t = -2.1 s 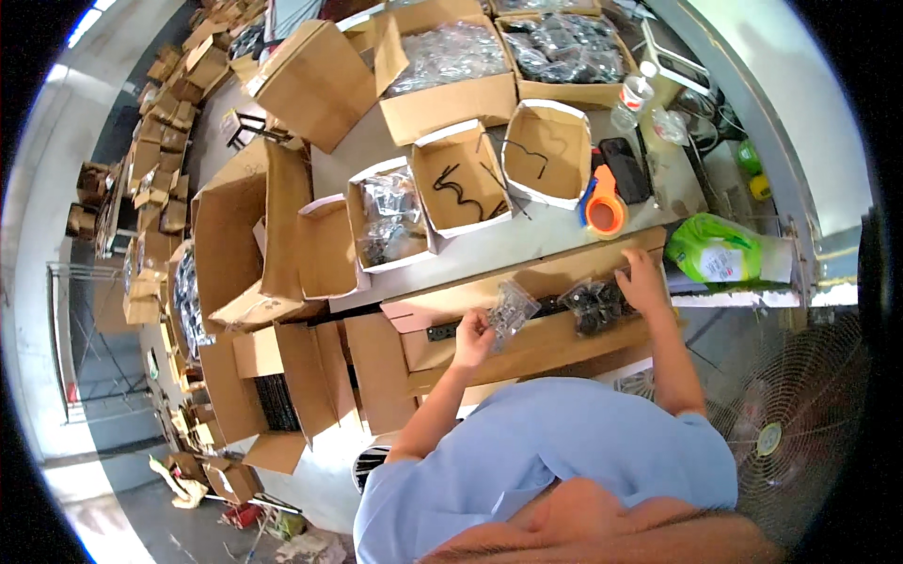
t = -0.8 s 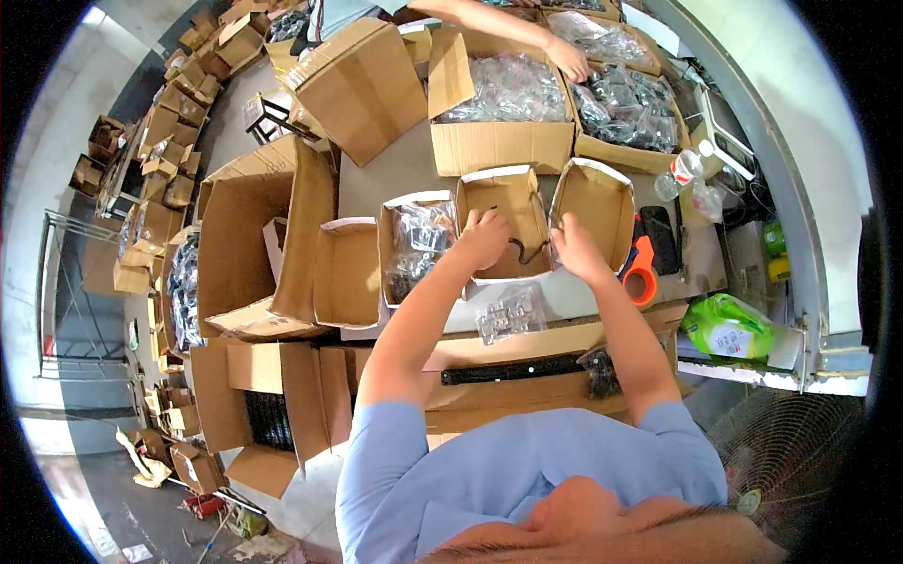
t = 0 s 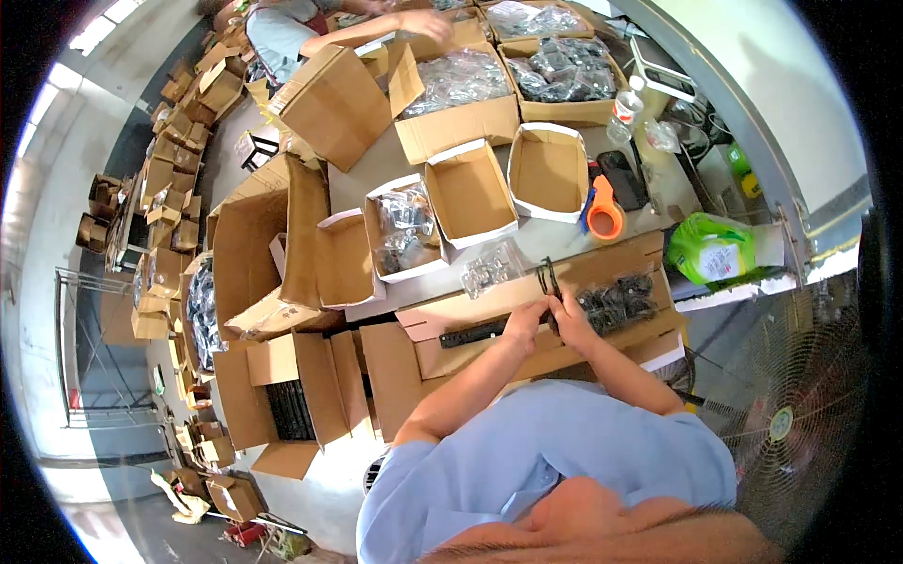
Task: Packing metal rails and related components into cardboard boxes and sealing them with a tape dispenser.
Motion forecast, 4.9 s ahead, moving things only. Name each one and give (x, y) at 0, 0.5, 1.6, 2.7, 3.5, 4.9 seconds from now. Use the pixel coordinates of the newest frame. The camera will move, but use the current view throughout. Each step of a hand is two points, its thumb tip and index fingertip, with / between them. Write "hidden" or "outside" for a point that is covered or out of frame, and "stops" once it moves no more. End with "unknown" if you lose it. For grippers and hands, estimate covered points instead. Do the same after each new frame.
white cardboard tray: (405, 228) (405, 228) (405, 231) (536, 324) (412, 227) (412, 227)
clear bag of silver parts: (494, 268) (495, 263) (509, 361) (455, 382) (456, 378) (463, 367)
bunch of clear hardware bags: (404, 227) (404, 227) (404, 229) (510, 360) (506, 353) (520, 346)
left hand: (545, 297)/(551, 302) (504, 281)/(495, 255) (509, 371)/(506, 341) (472, 390)/(477, 367) stops
right hand: (552, 298)/(553, 290) (609, 321)/(612, 306) (436, 256)/(440, 269) (607, 324)/(601, 297) (461, 253)/(462, 254) (506, 365)/(493, 354)

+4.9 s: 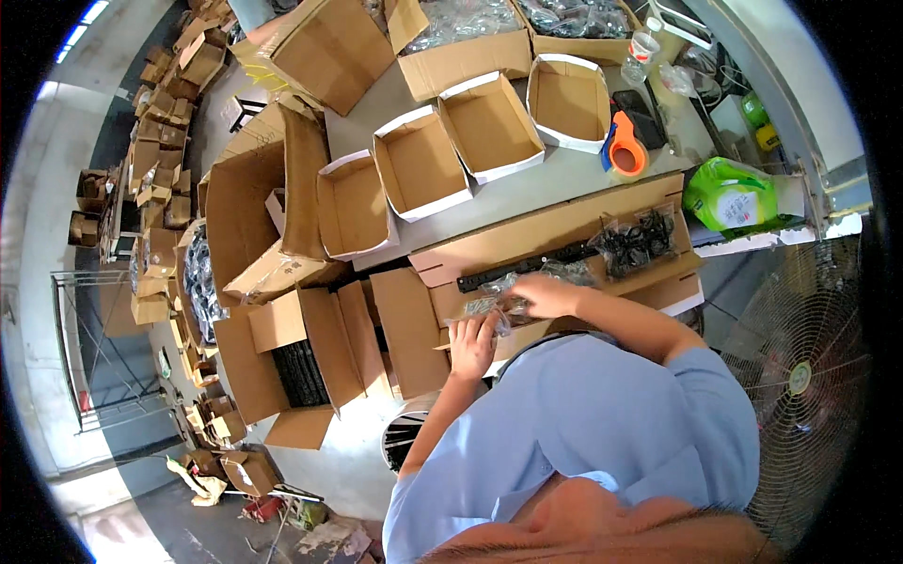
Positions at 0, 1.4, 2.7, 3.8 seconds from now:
long narrow cardboard box: (567, 285) (573, 274) (575, 269) (569, 265)
clear bag of silver parts: (483, 312) (492, 287) stops
bunch of clear hardware bags: (543, 286) (572, 279) (566, 273) (566, 273)
left hand: (489, 333)/(496, 312) (558, 296)/(562, 267) (555, 293)/(536, 240) (540, 307)/(547, 254)
right hand: (528, 308)/(514, 297) (604, 302)/(610, 287) (598, 285)/(603, 219) (618, 285)/(602, 235)

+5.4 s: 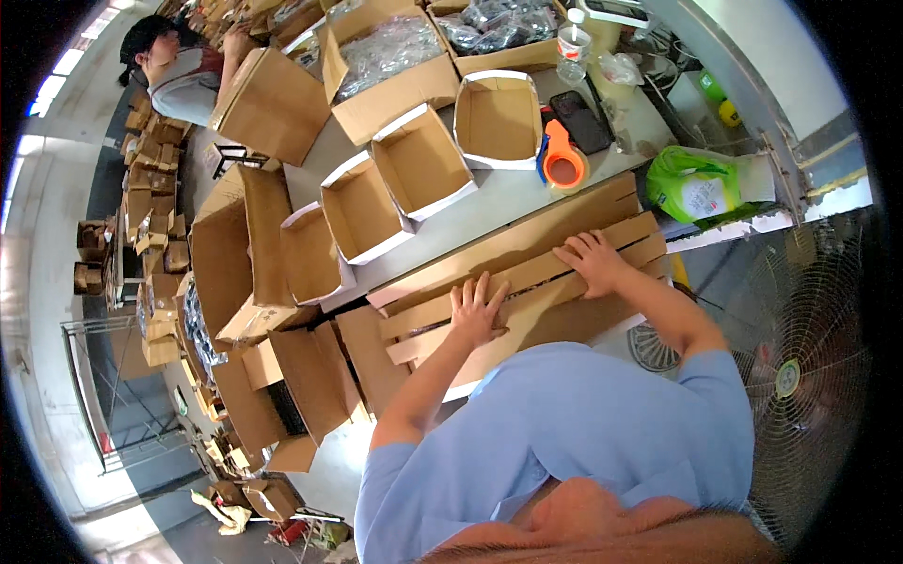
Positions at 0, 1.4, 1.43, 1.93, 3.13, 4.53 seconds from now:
left hand: (507, 330)/(509, 287) (556, 260)/(558, 240) (556, 260)/(558, 241) (551, 256)/(553, 239) (547, 324)/(556, 271) (520, 326)/(520, 289)
right hand: (587, 298)/(560, 251) (600, 297)/(595, 268) (600, 296)/(595, 268) (600, 292)/(593, 275) (595, 296)/(579, 244) (592, 289)/(573, 237)

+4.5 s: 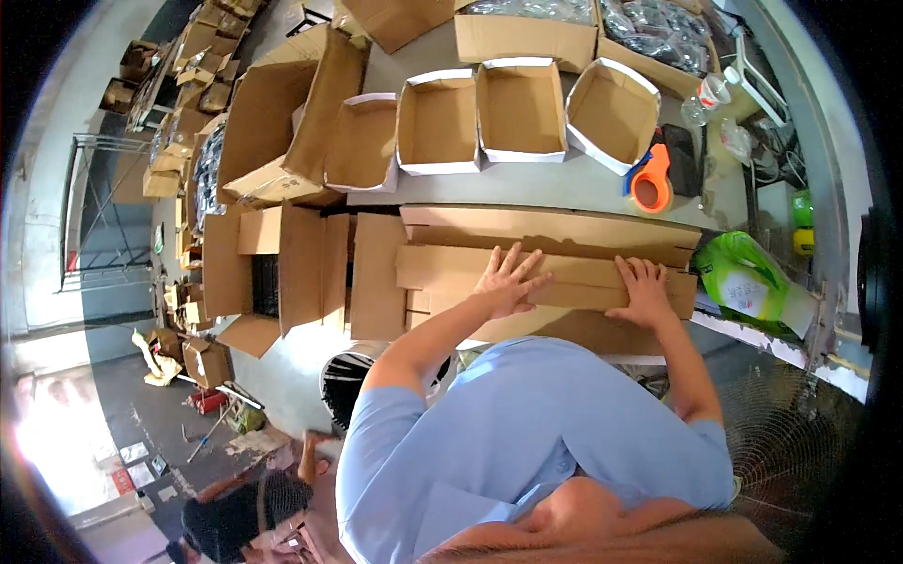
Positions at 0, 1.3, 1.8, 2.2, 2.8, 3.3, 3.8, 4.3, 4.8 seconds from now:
long narrow cardboard box: (550, 282) (546, 285) (549, 284) (542, 284) (538, 286) (535, 283) (536, 277) (534, 279) (516, 274)
orange and blue tape dispenser: (649, 182) (653, 276) (629, 355) (618, 379) (507, 272) (497, 292) (501, 347) (572, 281) (567, 304)
left hand: (534, 308)/(552, 275) (606, 322)/(625, 292) (601, 317)/(621, 287) (634, 310)/(648, 277) (475, 298)/(491, 273) (482, 298)/(495, 272) (495, 295)/(504, 254) (511, 290)/(511, 257) (454, 262)/(409, 271)
right hand: (613, 311)/(623, 255) (648, 253)/(651, 255) (626, 358)/(635, 335) (623, 372)/(628, 353) (511, 259)/(511, 240) (496, 286)/(500, 271) (513, 319)/(510, 321) (536, 302)/(542, 268) (456, 249)/(447, 229)

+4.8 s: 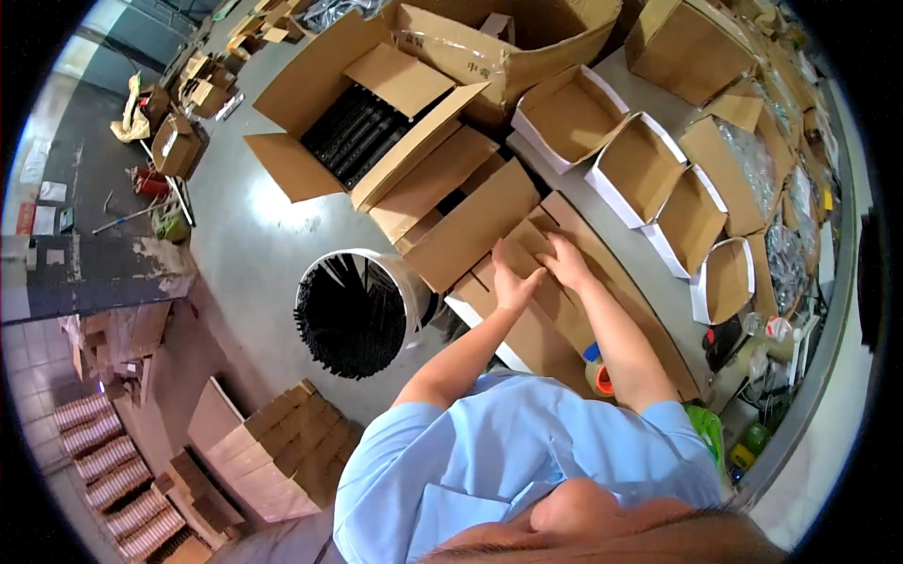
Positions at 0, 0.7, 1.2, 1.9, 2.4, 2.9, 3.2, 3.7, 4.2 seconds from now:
long narrow cardboard box: (576, 317) (566, 313) (567, 314) (583, 322) (573, 323) (588, 330) (589, 334) (593, 339) (589, 370)
orange and blue tape dispenser: (601, 371) (601, 371) (601, 371) (617, 349) (546, 266) (575, 303) (571, 301) (638, 379) (637, 401)
left hand: (539, 268)/(495, 240) (531, 262)/(520, 256) (536, 261)/(530, 257) (531, 257)/(520, 252) (512, 225)/(528, 237) (513, 239)/(513, 249) (518, 250)/(509, 247) (538, 267)/(527, 234) (537, 355)/(576, 331)
right hand: (540, 255)/(544, 232) (527, 235)/(534, 240) (534, 224)/(535, 227) (580, 358)/(600, 349) (554, 294)/(560, 262) (586, 324)/(580, 291) (582, 323)/(574, 291) (633, 401)/(629, 370) (643, 426)/(656, 428)

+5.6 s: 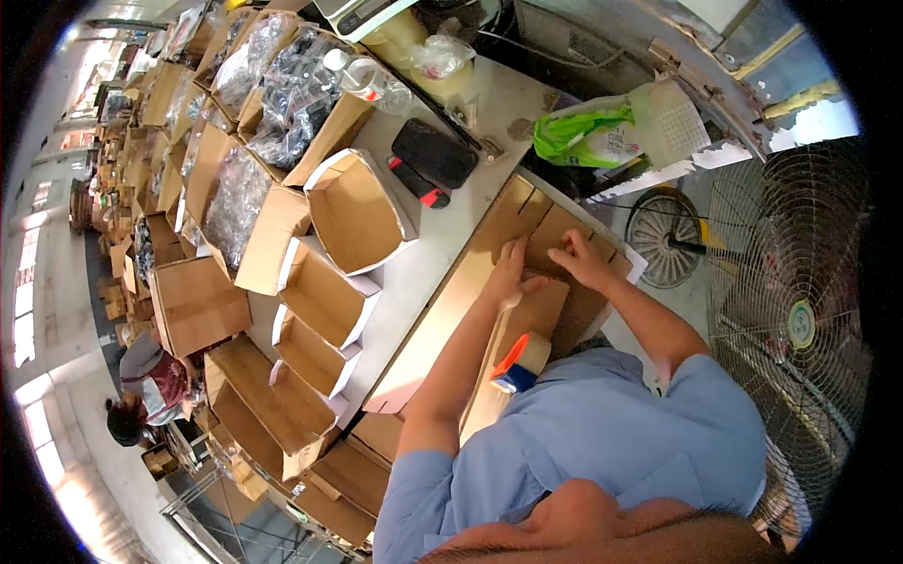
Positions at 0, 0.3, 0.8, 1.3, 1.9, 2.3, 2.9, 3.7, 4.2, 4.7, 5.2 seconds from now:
long narrow cardboard box: (505, 360) (502, 361) (515, 352) (511, 362) (496, 362) (505, 374) (474, 442) (627, 504) (688, 490) (702, 500) (703, 497)
orange and blue tape dispenser: (521, 362) (517, 364) (564, 246) (553, 243) (593, 254) (598, 244) hidden hidden hidden hidden hidden
left hand: (543, 280)/(532, 262) (543, 281)/(537, 269) (535, 274)/(537, 271) (551, 285)/(545, 270) (557, 337)/(536, 306) (473, 444)/(454, 455) (453, 516)/(452, 506) (657, 510)/(655, 495) (698, 494)/(703, 479) (679, 495)/(703, 489) (686, 485)/(704, 489)
right hand: (548, 261)/(559, 258) (529, 355)/(521, 331) (565, 247)/(572, 221) (552, 242)/(561, 218) (596, 288)/(595, 266) (526, 269)/(532, 237) (473, 302)/(477, 284) (582, 511)/(573, 500) (668, 491)/(662, 478) (675, 491)/(673, 480) (617, 495)/(609, 491)

